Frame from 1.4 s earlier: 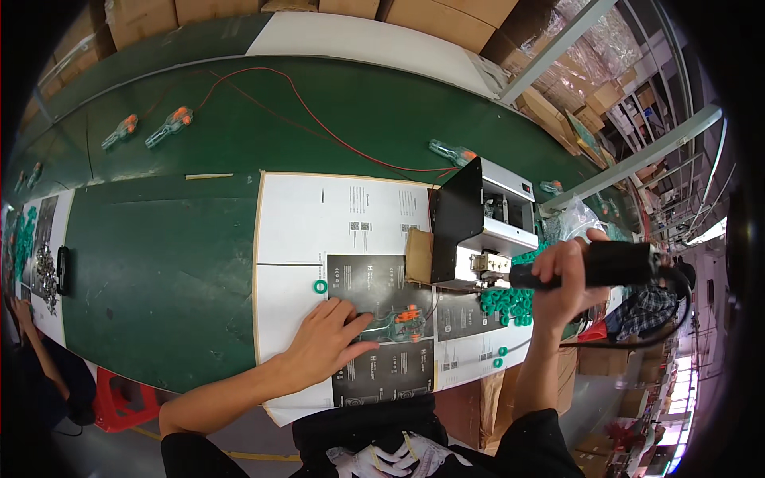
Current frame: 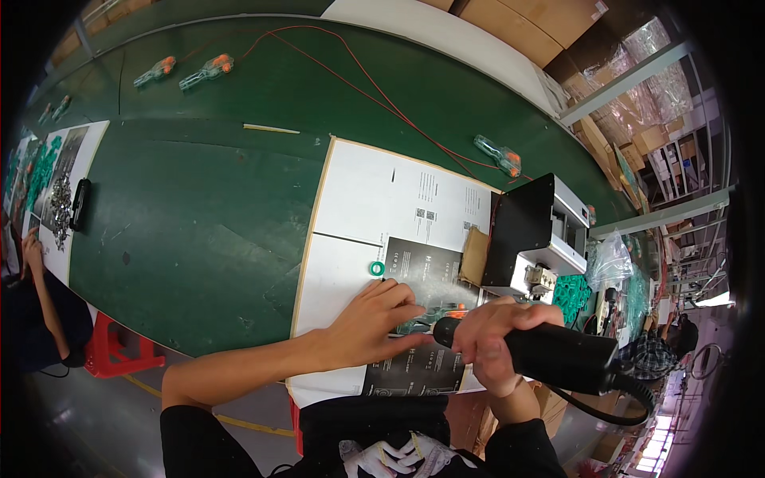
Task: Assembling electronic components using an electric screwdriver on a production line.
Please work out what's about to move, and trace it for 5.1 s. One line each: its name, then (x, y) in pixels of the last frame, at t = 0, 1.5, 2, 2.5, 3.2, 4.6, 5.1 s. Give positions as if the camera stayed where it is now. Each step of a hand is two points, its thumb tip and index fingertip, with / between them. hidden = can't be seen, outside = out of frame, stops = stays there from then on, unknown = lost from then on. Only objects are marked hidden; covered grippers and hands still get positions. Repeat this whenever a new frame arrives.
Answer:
black electric screwdriver: (532, 351) (541, 354) (618, 289) (622, 362) (574, 344) (609, 303) (621, 292)
clear green and orange clamp with red wire: (430, 318) (440, 319) (317, 71) (257, 69) stops
clear green and orange clamp with red wire: (498, 155) (498, 155) (498, 155) (446, 131) (426, 319) (428, 318) (432, 321)
left hand: (420, 340)/(420, 318) (403, 337)/(411, 312) (281, 92)/(279, 77) (429, 129)/(437, 118) (407, 336)/(418, 309) (402, 341)/(408, 311) (402, 341)/(409, 313)
right hand: (483, 342)/(525, 318) (496, 346)/(525, 324) (598, 274)/(612, 264) (601, 356)/(619, 332) (534, 338)/(563, 314) (598, 279)/(615, 262) (615, 267)/(629, 259)

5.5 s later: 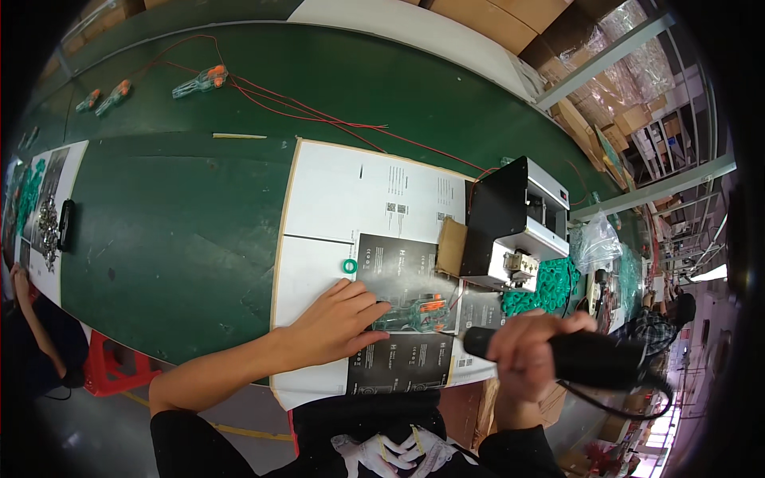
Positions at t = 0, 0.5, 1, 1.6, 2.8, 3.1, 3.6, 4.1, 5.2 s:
black electric screwdriver: (559, 355) (517, 332) (520, 362) (530, 370) (510, 351) (505, 346) (610, 277) (517, 367) (536, 348)
left hand: (383, 339)/(386, 312) (385, 338)/(388, 309) (395, 353)/(401, 336) (393, 350)/(402, 341) (387, 341)/(389, 313) (386, 339)/(387, 313) (384, 339)/(384, 311) (385, 340)/(383, 315) (375, 332)/(375, 309)
right hand: (535, 341)/(568, 308) (471, 323)/(512, 299) (482, 372)/(520, 341) (509, 383)/(540, 340) (460, 338)/(496, 322) (447, 336)/(486, 322) (602, 253)/(619, 243) (456, 367)/(512, 329) (487, 349)/(523, 319)

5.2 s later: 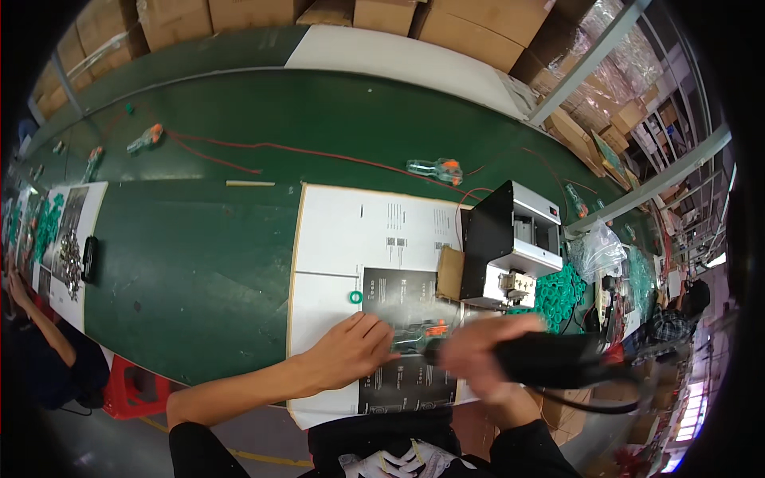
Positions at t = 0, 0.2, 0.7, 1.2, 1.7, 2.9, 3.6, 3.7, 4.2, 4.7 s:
black electric screwdriver: (520, 357) (627, 312) (598, 284) (596, 351) (543, 335) (515, 365) (605, 288) (599, 280) (538, 353) (504, 357)
clear green and orange clamp with red wire: (417, 337) (385, 192) (272, 120) stops
clear green and orange clamp with red wire: (435, 171) (435, 171) (435, 171) (435, 288) (429, 339) (422, 335) (433, 331) (432, 330) (429, 331) (425, 330)
left hand: (385, 353)/(384, 332) (333, 218)/(328, 199) (389, 158)/(390, 143) (397, 297)/(403, 275) (404, 356)/(409, 333) (401, 358)/(405, 334) stops
right hand: (476, 360)/(505, 332) (622, 301)/(638, 274) (574, 274)/(590, 262) (575, 355)/(594, 325) (511, 341)/(531, 310) (469, 359)/(501, 346) (597, 267)/(616, 250) (582, 260)/(600, 245) (498, 355)/(536, 325) (454, 345)/(485, 333)

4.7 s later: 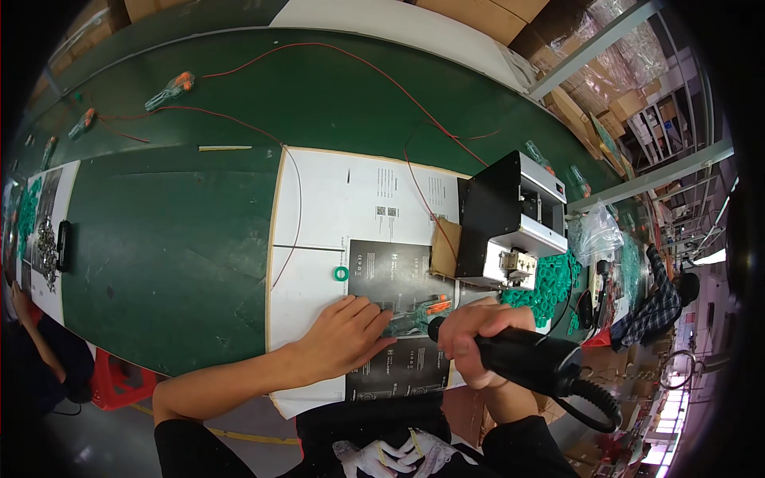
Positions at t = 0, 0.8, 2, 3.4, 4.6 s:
black electric screwdriver: (508, 351) (605, 266) (466, 357) (629, 337) (647, 351)
clear green and orange clamp with red wire: (417, 317) (421, 319) hidden (311, 270) (455, 348)
left hand: (390, 342)/(388, 317) (386, 338)/(386, 312) (385, 342)/(387, 315) (319, 268)/(305, 266) (454, 341)/(455, 327)
right hand: (451, 336)/(487, 324) (586, 250)/(603, 234) (397, 343)/(424, 328) (603, 330)/(624, 311) (626, 348)/(648, 329)

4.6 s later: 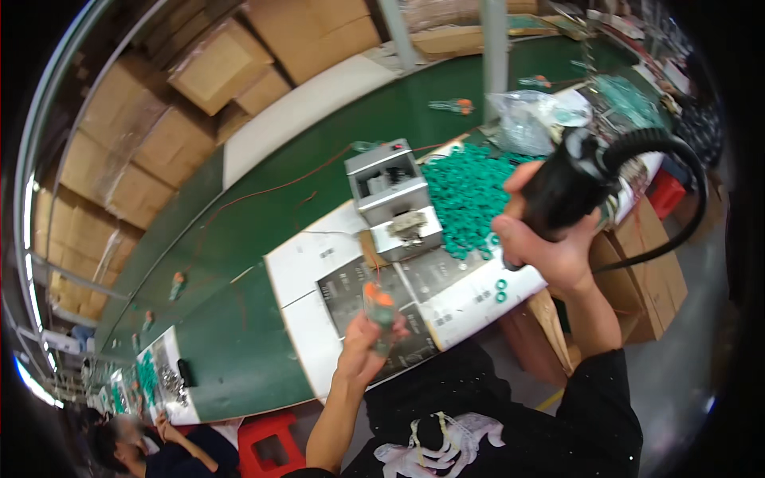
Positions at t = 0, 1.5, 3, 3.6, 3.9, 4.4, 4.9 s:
black electric screwdriver: (552, 197) (508, 215) (529, 216) (472, 213) (428, 168) (400, 251) (330, 297)
clear green and orange clamp with red wire: (380, 313) (478, 313) (266, 214) (249, 232) stops
clear green and orange clamp with red wire: (362, 147) (362, 147) (362, 147) (323, 184) (311, 203) (376, 305) (351, 313)
left hand: (369, 309)/(387, 298) (495, 312)/(485, 298) (249, 215)/(250, 216) (324, 190)/(327, 171) (321, 218)/(316, 208) (387, 328)/(380, 308) (379, 341)/(375, 317)
right hand: (496, 223)/(511, 178) (484, 246)/(505, 222) (482, 232)/(499, 194) (424, 233)/(445, 188) (395, 178)/(409, 152) (377, 268)/(395, 220) (323, 313)/(335, 263)

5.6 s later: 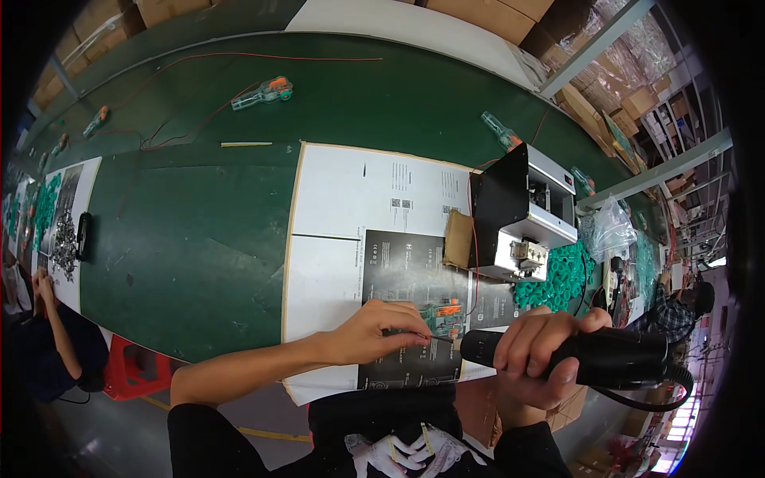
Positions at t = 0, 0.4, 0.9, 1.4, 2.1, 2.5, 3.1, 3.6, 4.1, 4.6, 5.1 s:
black electric screwdriver: (571, 355) (569, 358) (568, 362) (566, 359) (543, 334) (539, 338) (613, 259) (549, 341) (527, 343) (617, 298) (581, 327)
left hand: (419, 343)/(430, 339) (422, 345)/(435, 338) (417, 341)/(427, 336) (423, 345)/(437, 326) (413, 338)/(418, 313) (411, 337)/(410, 312) (413, 335)/(415, 308) (413, 337)/(415, 312) (413, 338)/(413, 315) stops
right hand: (571, 373)/(588, 305) (574, 375)/(592, 312) (578, 381)/(597, 317) (569, 375)/(589, 315) (513, 330)/(537, 299) (495, 328)/(526, 315) (600, 237)/(624, 215) (506, 341)/(550, 310) (475, 332)/(512, 321) (601, 279)/(626, 255) (559, 309)/(589, 279)

